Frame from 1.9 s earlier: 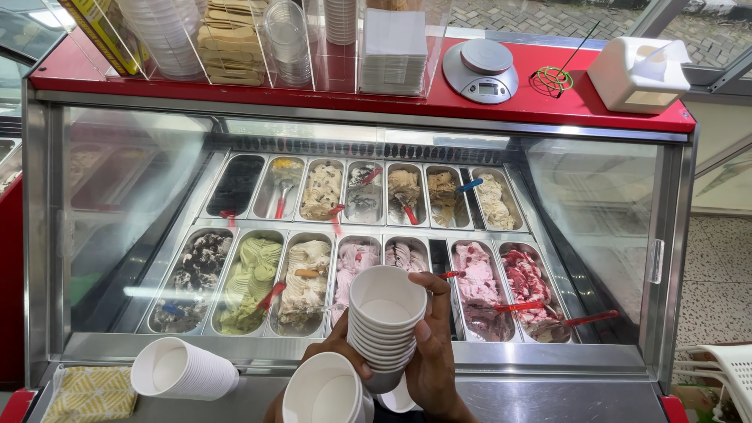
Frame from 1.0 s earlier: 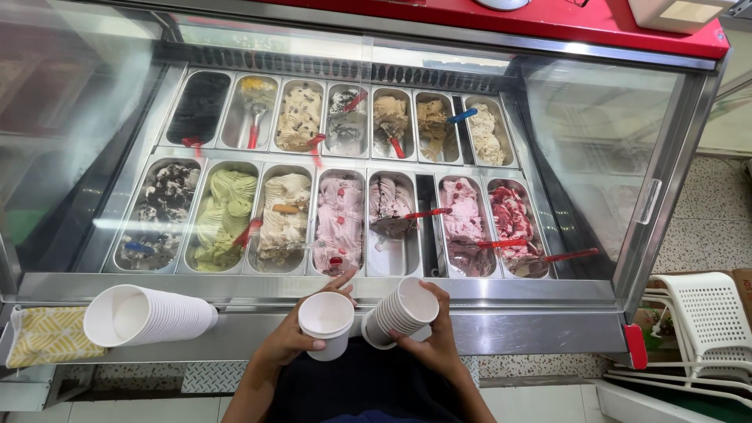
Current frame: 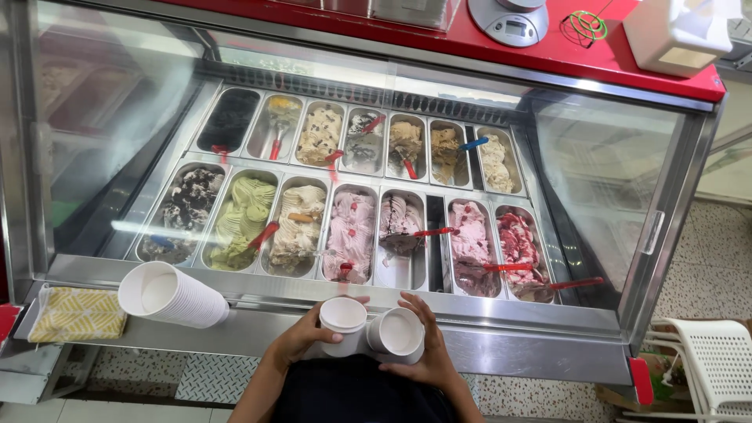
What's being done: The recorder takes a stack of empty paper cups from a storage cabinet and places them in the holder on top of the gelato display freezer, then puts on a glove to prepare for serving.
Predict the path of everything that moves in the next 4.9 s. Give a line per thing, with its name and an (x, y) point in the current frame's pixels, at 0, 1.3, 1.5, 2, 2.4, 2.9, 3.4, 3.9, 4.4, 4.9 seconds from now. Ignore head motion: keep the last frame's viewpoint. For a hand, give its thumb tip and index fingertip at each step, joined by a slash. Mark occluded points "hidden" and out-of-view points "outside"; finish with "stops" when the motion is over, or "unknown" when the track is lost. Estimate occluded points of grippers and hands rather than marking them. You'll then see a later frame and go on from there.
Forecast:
stack of white paper cups (grows into a tall stack): (396, 333) (328, 306) stops
short stack of white paper cups: (343, 325) outside outside outside outside (139, 254) (132, 274) stops
medium stack of white paper cups: (172, 296) (172, 296) (172, 296) (172, 296) (172, 296) (172, 296) (165, 290) (156, 272) (144, 266) (145, 271)
left hand: (338, 340)/(360, 302) (20, 278)/(111, 236) (28, 252)/(111, 215) (70, 249)/(120, 215) (143, 293)/(180, 228) (187, 291)/(164, 216) (192, 310)/(184, 265) (173, 282)/(174, 242) (131, 268)/(178, 231) (138, 280)/(181, 239)
right hand: (383, 366)/(414, 296) (179, 298)/(169, 286) (172, 291)/(166, 274) (198, 262)/(201, 254) (159, 277)/(157, 262) (246, 307)/(282, 266) (252, 335)/(291, 282) (185, 305)/(219, 246) (152, 326)/(166, 275) (154, 312)/(173, 267)

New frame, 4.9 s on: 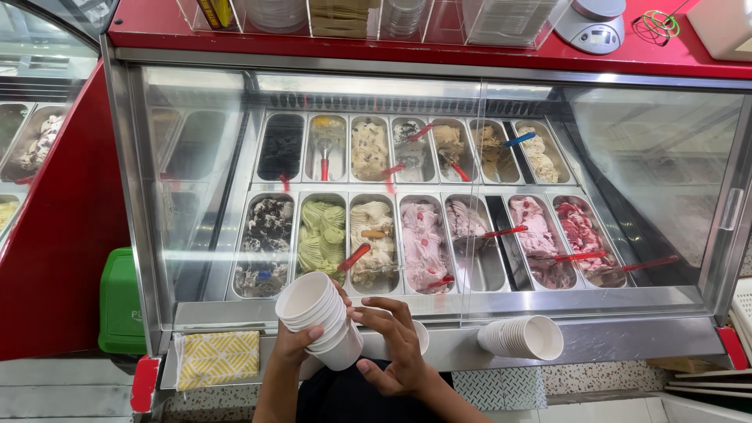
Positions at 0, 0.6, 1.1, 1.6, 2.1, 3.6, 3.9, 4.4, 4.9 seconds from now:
short stack of white paper cups: (418, 338) (418, 338) (418, 338) (418, 338) (404, 335) (572, 338) (546, 329) hidden hidden
medium stack of white paper cups: (318, 320) (330, 323) (334, 326) (346, 319) (330, 288) (324, 311) stops
left hand: (321, 329)/(332, 283) (332, 335)/(337, 281) (337, 340)/(345, 286) (344, 330)/(349, 285) (319, 315)/(325, 268) (338, 331)/(314, 298) stops
right hand: (357, 358)/(357, 314) (363, 354)/(360, 316) (359, 349)/(361, 307) (340, 368)/(367, 303) (390, 354)/(425, 325) (523, 334)/(572, 322) (506, 337)/(543, 323) (504, 337)/(529, 325) (526, 370)/(592, 387)

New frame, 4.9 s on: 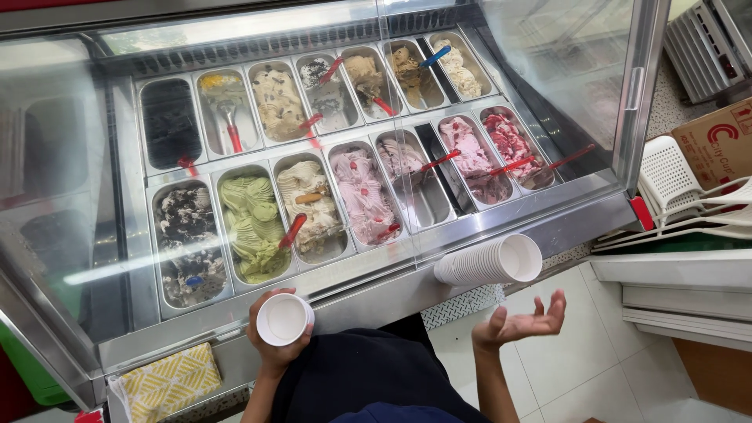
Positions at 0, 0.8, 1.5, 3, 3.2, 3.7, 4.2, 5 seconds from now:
medium stack of white paper cups: (284, 320) (252, 293) (286, 349) (283, 352) (283, 352) (286, 352) stops
left hand: (310, 324)/(275, 291) (199, 266)/(230, 252) (197, 311)/(263, 267) (194, 328)/(260, 275) (193, 330)/(261, 275) (202, 330)/(268, 276) (202, 331)/(266, 276) (208, 333)/(274, 278)
right hand: (498, 301)/(556, 299) (297, 328)/(293, 301) (360, 388)/(357, 362) (356, 404)/(338, 354) (356, 403)/(338, 354) (360, 411)/(336, 347) (358, 413)/(333, 346) outside/(324, 339)

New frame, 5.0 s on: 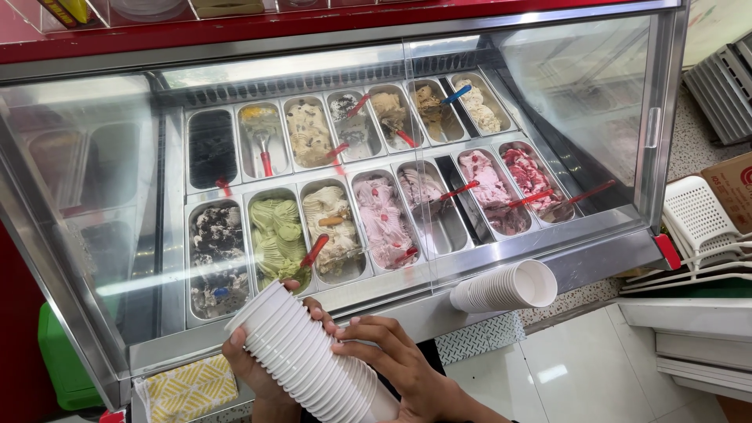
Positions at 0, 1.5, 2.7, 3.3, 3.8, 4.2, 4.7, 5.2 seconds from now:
medium stack of white paper cups: (308, 357) (288, 306) (421, 299) (450, 224) (468, 221) (481, 221) stops
left hand: (235, 329)/(296, 285) (237, 297)/(283, 258) (393, 262)/(435, 245) (449, 193)/(459, 195) (458, 194)/(478, 188) (471, 193)/(488, 182) (479, 191)/(492, 181) (479, 192)/(492, 181)
right hand: outside/(340, 344) (397, 383)/(414, 324) (544, 307)/(597, 288) (440, 241)/(463, 202) (489, 238)/(500, 205) (504, 253)/(502, 227) (514, 245)/(512, 218) (515, 239)/(511, 216)

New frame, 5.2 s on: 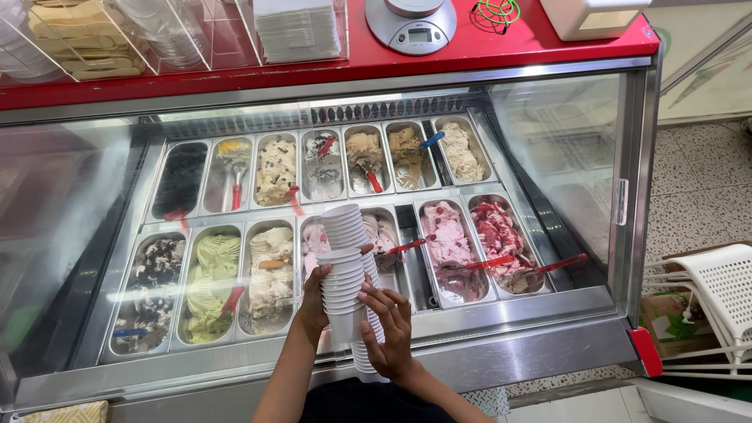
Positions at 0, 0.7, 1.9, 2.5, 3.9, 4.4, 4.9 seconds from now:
stack of white paper cups (grows into a tall stack): (367, 329) (367, 329) (367, 329) (367, 329) (367, 329) (333, 267) (371, 283)
medium stack of white paper cups: (343, 295) (347, 296) (347, 297) (345, 298) (383, 269) (325, 180) hidden
left hand: (327, 265)/(370, 249) (332, 266)/(369, 251) (331, 267)/(366, 255) (330, 270)/(363, 264) (321, 250)/(311, 258) (357, 265)/(309, 235) (387, 364)/(382, 318)
right hand: (364, 321)/(362, 294) (362, 314)/(364, 285) (357, 306)/(364, 275) (354, 299)/(361, 262) (365, 283)/(399, 238) (318, 204)/(346, 148) (365, 251)/(392, 190)

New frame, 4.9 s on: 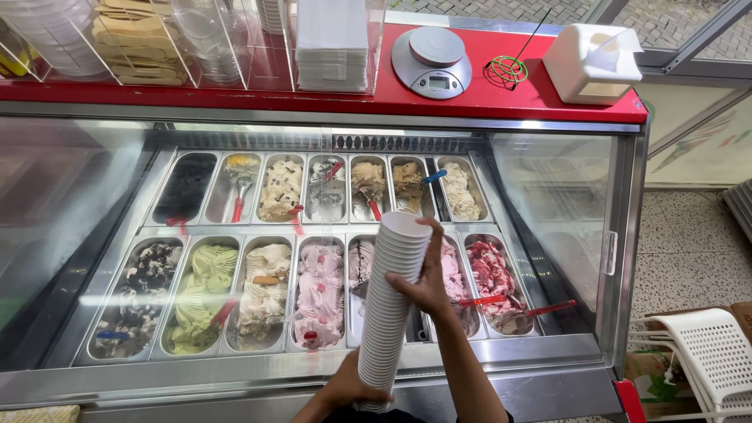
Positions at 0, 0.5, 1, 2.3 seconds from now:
stack of white paper cups (grows into a tall stack): (388, 308) (412, 296) (353, 260) outside
left hand: (387, 394)/(383, 347) (354, 395)/(338, 347) (303, 369)/(252, 340) outside
right hand: (384, 276)/(412, 221) (435, 279)/(520, 210) (370, 269)/(382, 194) outside

